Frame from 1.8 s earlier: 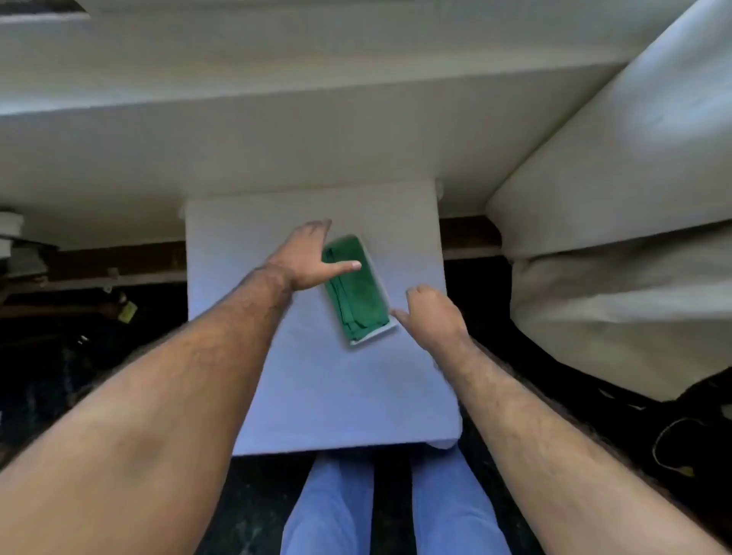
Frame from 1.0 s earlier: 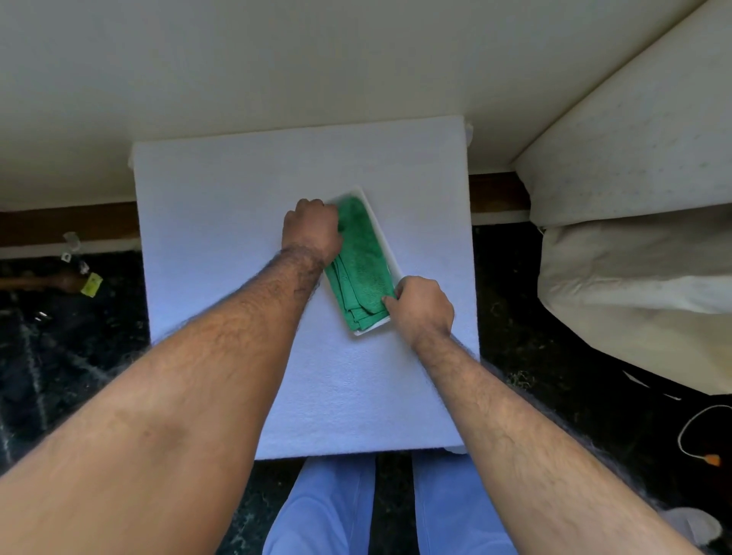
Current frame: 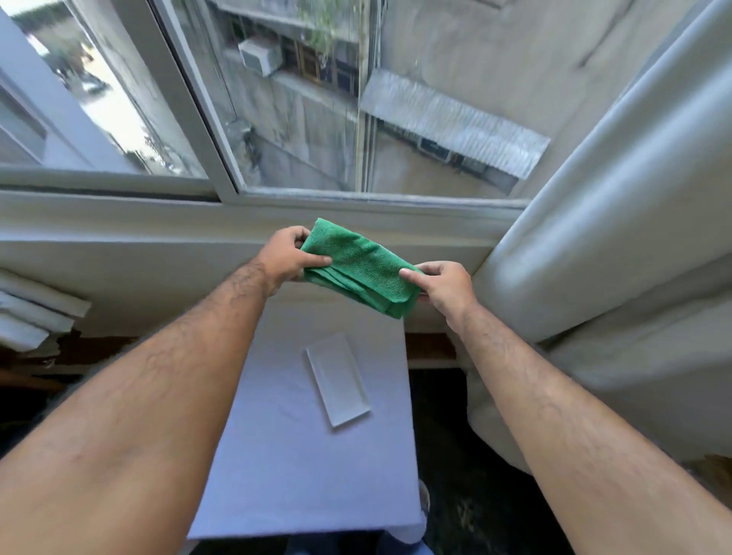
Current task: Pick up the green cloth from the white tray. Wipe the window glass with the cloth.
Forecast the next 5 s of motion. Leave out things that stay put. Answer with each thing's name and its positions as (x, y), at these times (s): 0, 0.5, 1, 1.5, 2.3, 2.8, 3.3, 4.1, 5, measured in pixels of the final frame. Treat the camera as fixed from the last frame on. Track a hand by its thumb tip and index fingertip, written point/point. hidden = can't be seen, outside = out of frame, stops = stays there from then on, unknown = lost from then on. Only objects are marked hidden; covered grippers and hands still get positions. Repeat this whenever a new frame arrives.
folded green cloth: (361, 268) (401, 25) hidden hidden hidden outside hidden hidden hidden
left hand: (329, 266)/(320, 246) outside unknown
right hand: (401, 275)/(405, 276) (481, 51)/(491, 65) outside unknown

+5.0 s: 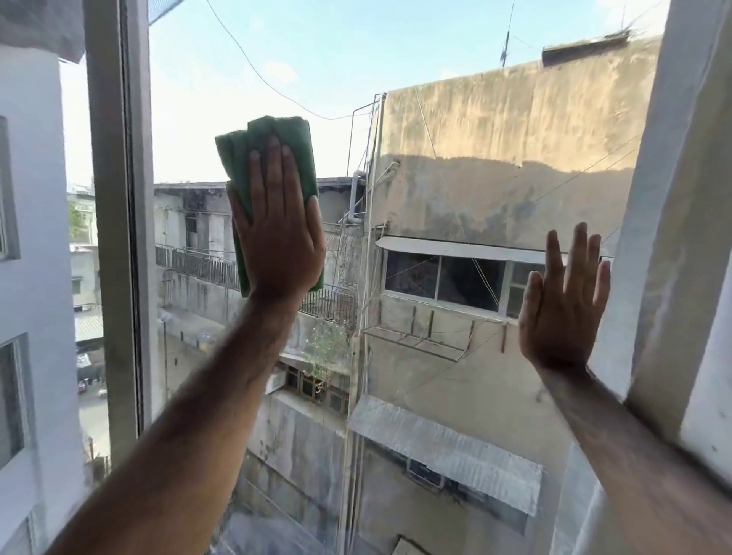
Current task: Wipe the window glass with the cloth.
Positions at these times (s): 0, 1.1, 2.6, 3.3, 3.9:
folded green cloth: (272, 204) (315, 369) (422, 261) (461, 202) (414, 349)
left hand: (305, 196)/(278, 154) (344, 370)/(330, 325) (459, 263)/(442, 217) (501, 204)/(485, 158) (456, 352)/(446, 310)

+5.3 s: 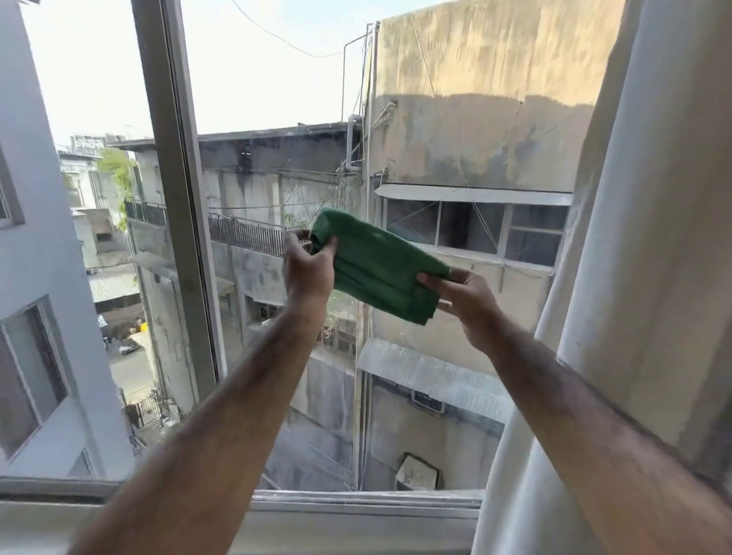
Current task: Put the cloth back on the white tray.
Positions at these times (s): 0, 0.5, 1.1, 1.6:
folded green cloth: (377, 266) (358, 430) outside outside
left hand: (330, 235)/(313, 233) (310, 418)/(312, 415) outside outside
right hand: (421, 281)/(418, 278) (396, 429)/(390, 422) outside outside

